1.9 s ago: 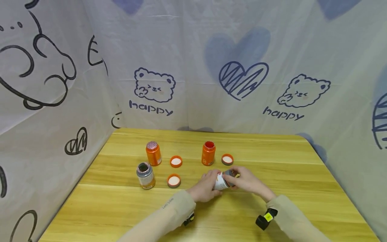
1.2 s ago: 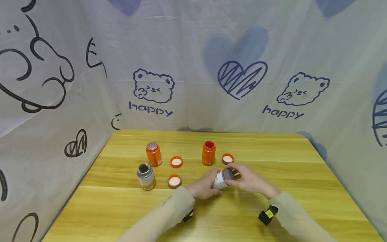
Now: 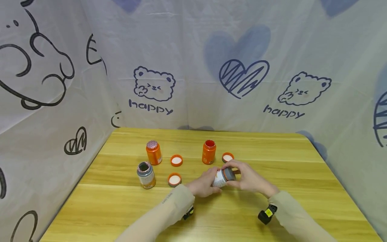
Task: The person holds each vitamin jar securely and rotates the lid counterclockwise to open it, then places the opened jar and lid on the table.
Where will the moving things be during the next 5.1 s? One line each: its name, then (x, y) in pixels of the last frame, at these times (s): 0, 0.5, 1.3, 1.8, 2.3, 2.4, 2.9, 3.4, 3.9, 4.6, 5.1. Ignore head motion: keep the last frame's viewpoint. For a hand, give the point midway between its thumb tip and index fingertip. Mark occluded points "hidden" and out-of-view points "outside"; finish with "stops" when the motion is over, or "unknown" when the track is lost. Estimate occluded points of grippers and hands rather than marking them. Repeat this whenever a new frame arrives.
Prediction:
right hand: (220, 174) (218, 169) (221, 167) (220, 169) (220, 170) (220, 170) (219, 171) (219, 172) (218, 171) (217, 169) (222, 159)

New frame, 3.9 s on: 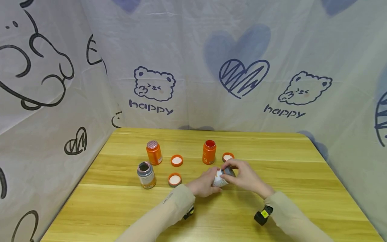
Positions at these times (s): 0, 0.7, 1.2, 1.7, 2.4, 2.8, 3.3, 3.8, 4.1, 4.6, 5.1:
right hand: (218, 171) (218, 169) (222, 159) (223, 165) (221, 168) (221, 169) (222, 171) stops

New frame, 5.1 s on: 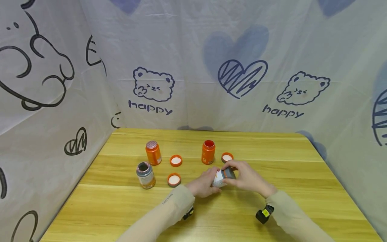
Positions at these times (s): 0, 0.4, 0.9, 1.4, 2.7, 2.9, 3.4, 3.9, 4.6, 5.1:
right hand: (219, 173) (218, 171) (217, 169) (217, 165) (219, 169) stops

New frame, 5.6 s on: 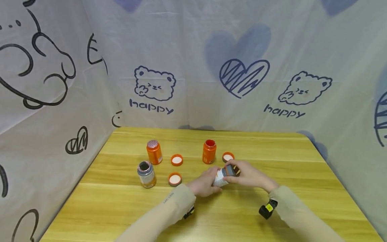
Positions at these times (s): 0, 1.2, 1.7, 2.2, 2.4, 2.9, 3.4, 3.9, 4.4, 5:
gray vitamin jar with white label: (220, 177) (220, 178) (220, 177) (220, 178) (220, 177) (220, 176) (220, 176) (219, 171) (215, 163) (210, 166)
gray lid with orange rim: (230, 171) (231, 171) (232, 170) (234, 171) (234, 171) (238, 171) (239, 174) (239, 171) (240, 169) (235, 169)
left hand: (219, 177) (219, 177) (219, 176) (219, 177) (219, 177) (221, 176) (221, 176) (220, 170) (218, 159) (211, 162)
right hand: (221, 172) (221, 171) (222, 170) (225, 169) (226, 169) (228, 169) (230, 170) (233, 168) (233, 165) (228, 164)

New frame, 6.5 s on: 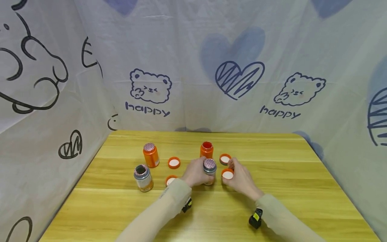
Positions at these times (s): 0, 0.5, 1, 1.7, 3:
left hand: (209, 168) (208, 171) (209, 173) (209, 175) (200, 164)
right hand: (222, 169) (222, 171) (222, 176) (224, 178) (227, 162)

